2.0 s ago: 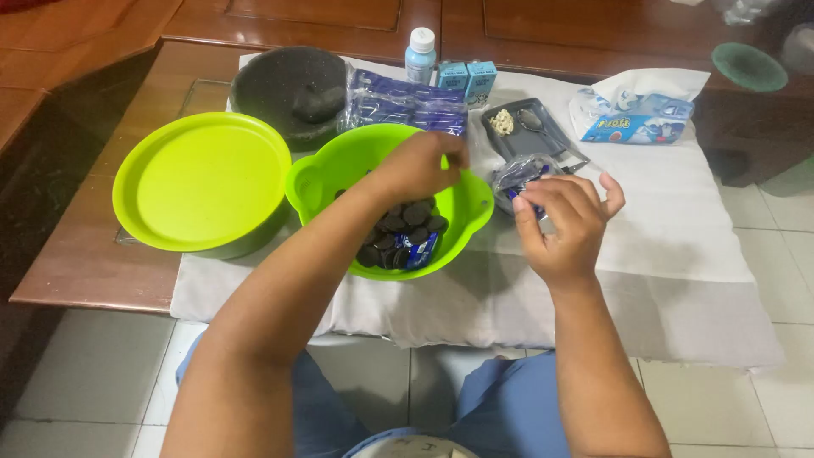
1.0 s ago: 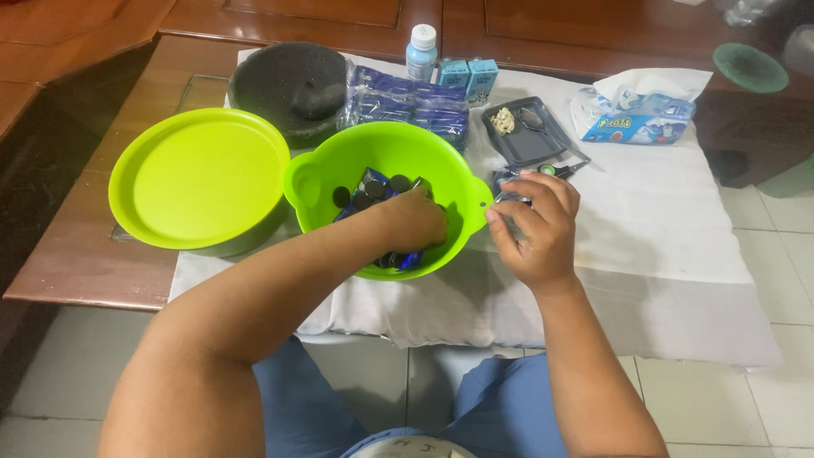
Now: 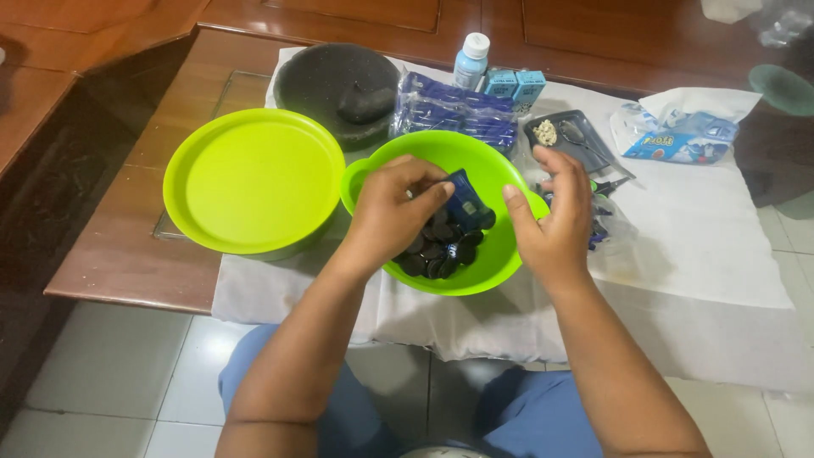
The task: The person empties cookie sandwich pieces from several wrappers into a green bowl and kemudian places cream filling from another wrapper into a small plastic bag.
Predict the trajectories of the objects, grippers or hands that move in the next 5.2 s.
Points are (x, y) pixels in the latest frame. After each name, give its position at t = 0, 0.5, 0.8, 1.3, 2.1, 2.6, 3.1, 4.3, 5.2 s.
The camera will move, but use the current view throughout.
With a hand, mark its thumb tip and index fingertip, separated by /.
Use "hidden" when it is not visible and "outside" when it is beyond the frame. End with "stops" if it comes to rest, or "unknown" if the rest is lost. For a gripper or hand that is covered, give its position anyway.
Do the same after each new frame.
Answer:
blue cookie wrapper: (463, 200) (456, 231) (423, 214) (422, 216) (424, 236) (399, 215) (399, 230) (419, 212) (399, 232)
blue cookie wrapper: hidden hidden hidden hidden hidden (424, 186) (444, 153) (469, 161) (431, 212)
left hand: (447, 196)/(449, 185) (459, 198)/(463, 198) (400, 158)/(403, 157) (382, 167)/(380, 157) (397, 187)/(393, 162) (391, 163)/(396, 133) (432, 165)/(414, 190) (442, 170)/(421, 121) (399, 159)/(399, 163)
right hand: (509, 183)/(538, 149) (472, 195)/(465, 198) (465, 235)/(459, 241) (512, 242)/(510, 248) (475, 201)/(477, 202) (439, 181)/(431, 180) (468, 179)/(479, 175) (509, 164)/(512, 168) (488, 236)/(482, 245)

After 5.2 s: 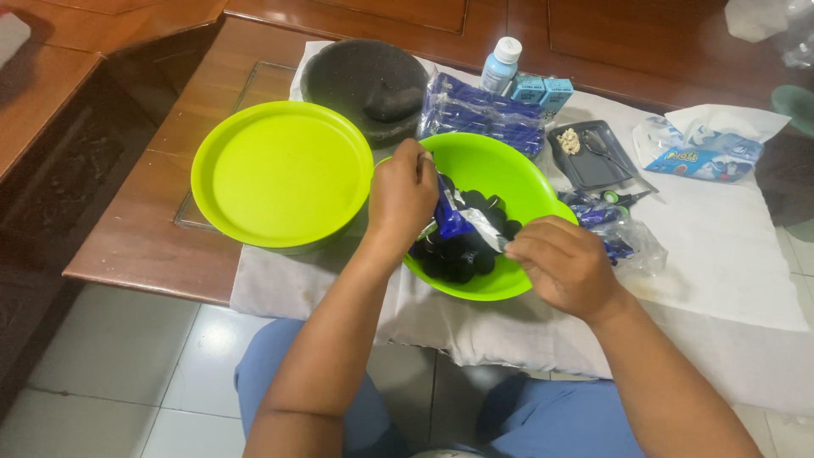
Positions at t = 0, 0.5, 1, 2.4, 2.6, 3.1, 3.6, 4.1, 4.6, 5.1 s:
blue cookie wrapper: (424, 234) (421, 236) (421, 236) (405, 156) (420, 168) (445, 233) (439, 243) (440, 250) (441, 257) (426, 230)
blue cookie wrapper: hidden hidden hidden hidden (459, 190) (486, 193) (476, 201) (492, 218) (471, 241) (456, 217)
left hand: (425, 161)/(424, 164) (422, 177)/(421, 169) (427, 179)/(425, 168) (406, 150)/(412, 128) (438, 156)/(435, 138) (461, 188)/(483, 154) (479, 193)/(477, 177) (485, 202)/(486, 201) (463, 180)/(466, 183) (418, 166)/(418, 163)
right hand: (515, 243)/(508, 251) (572, 228)/(569, 232) (562, 229)/(560, 237) (426, 204)/(425, 195) (470, 182)/(471, 177) (520, 219)/(514, 223) (510, 223)/(511, 206) (502, 197)/(506, 199) (495, 222)/(485, 223) (542, 271)/(537, 272)

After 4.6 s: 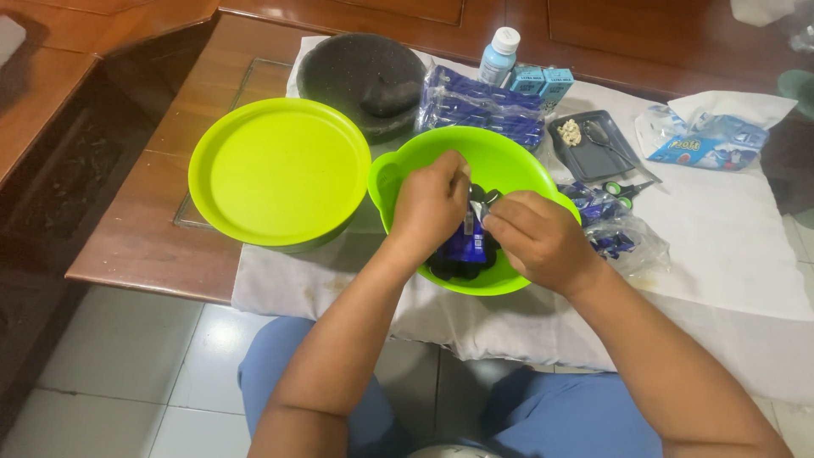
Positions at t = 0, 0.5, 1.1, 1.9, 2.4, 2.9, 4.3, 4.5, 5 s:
blue cookie wrapper: (440, 254) (426, 227) (421, 233) (415, 228) (410, 233) (413, 236) (445, 254) (442, 253) (431, 238)
blue cookie wrapper: (471, 238) (455, 214) (451, 228) hidden hidden hidden hidden hidden hidden
blue cookie wrapper: hidden hidden hidden (460, 204) (462, 197) (458, 199) (476, 217) (476, 229) (463, 207)
left hand: (462, 177)/(465, 179) (416, 163)/(416, 159) (425, 173)/(424, 152) (411, 157)/(414, 132) (422, 162)/(420, 143) (430, 163)/(424, 147) (474, 182)/(481, 187) (467, 172)/(473, 182) (420, 166)/(422, 154)
right hand: (494, 219)/(484, 219) (542, 268)/(538, 269) (539, 244)/(541, 250) (468, 178)/(470, 182) (467, 182)/(466, 180) (468, 179)/(464, 184) (488, 179)/(486, 185) (485, 198)/(480, 197) (565, 263)/(568, 262)

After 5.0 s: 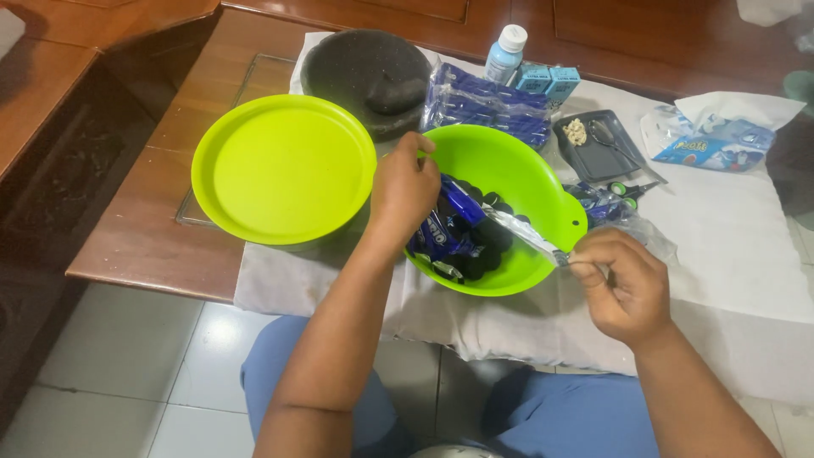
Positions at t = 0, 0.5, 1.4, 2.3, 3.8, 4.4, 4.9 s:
blue cookie wrapper: (435, 237) (432, 242) (431, 206) (441, 251) (450, 256) (432, 228) (430, 227)
blue cookie wrapper: hidden hidden hidden (490, 186) (479, 233) (464, 201) (458, 215)
left hand: (425, 164)/(427, 151) (427, 174)/(428, 158) (414, 148)/(420, 129) (491, 172)/(478, 199) (479, 178)/(479, 180) (427, 158)/(434, 154) (427, 164)/(428, 146)
right hand: (572, 263)/(575, 261) (581, 249)/(582, 246) (467, 241)/(463, 241) (511, 206)/(507, 211) (500, 208)/(491, 207) (569, 244)/(566, 247) (554, 225)/(555, 229)

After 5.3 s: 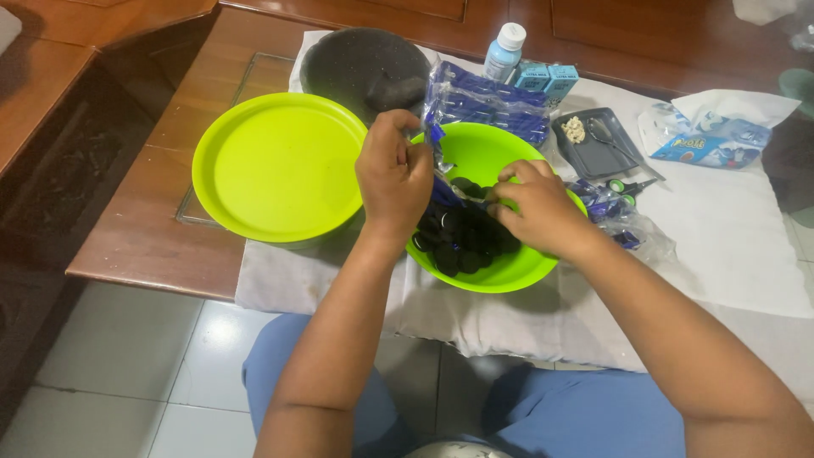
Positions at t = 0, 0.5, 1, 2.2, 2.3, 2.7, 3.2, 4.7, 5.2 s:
blue cookie wrapper: (434, 146) (417, 151) (421, 161) (463, 239) (470, 232) (449, 244) (459, 250) (446, 241) (449, 232)
blue cookie wrapper: hidden hidden hidden (511, 177) (518, 186) (529, 155) (514, 189) (486, 202) (483, 211)
left hand: (411, 149)/(416, 124) (427, 141)/(421, 121) (435, 141)/(425, 118) (493, 190)/(510, 183) (493, 196)/(514, 193) (478, 163)/(490, 161) (504, 202)/(505, 187) (435, 172)/(440, 156) (441, 168)/(439, 148)
right hand: (494, 210)/(496, 206) (462, 244)/(461, 245) (464, 236)/(460, 232) (552, 145)/(510, 173) (531, 160)/(522, 157) (556, 145)/(570, 135) (512, 204)/(512, 176) (607, 236)/(608, 235) (595, 236)/(596, 231)

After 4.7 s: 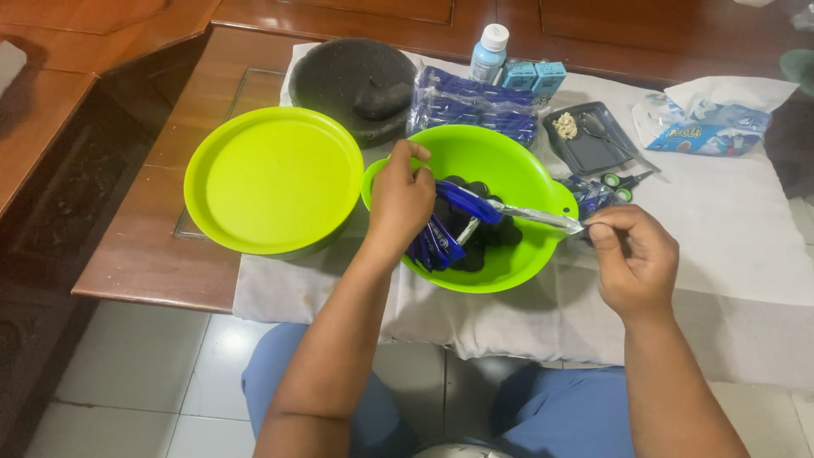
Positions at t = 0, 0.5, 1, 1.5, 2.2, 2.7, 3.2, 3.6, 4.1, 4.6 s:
blue cookie wrapper: (435, 243) (435, 233) (414, 161) (411, 163) (417, 168) (421, 172) (428, 234) (436, 251) (438, 259) (446, 262)
blue cookie wrapper: (472, 202) (468, 212) (429, 192) (423, 196) (428, 200) (431, 203) hidden hidden hidden hidden
blue cookie wrapper: hidden hidden hidden hidden hidden hidden (487, 163) (475, 186) (498, 192) (488, 206)
left hand: (419, 175)/(424, 159) (424, 171)/(420, 151) (386, 147)/(396, 141) (389, 149)/(392, 135) (397, 152)/(398, 135) (401, 154)/(402, 137) (448, 165)/(441, 148) (468, 175)/(465, 198) (484, 208)/(486, 186) (485, 207)/(489, 196)
right hand: (594, 229)/(595, 228) (583, 229)/(583, 225) (477, 222)/(472, 216) (442, 222)/(454, 197) (453, 224)/(453, 208) (444, 226)/(444, 199) (497, 172)/(502, 163) (490, 204)/(492, 208) (519, 174)/(517, 180) (500, 191)/(497, 190)

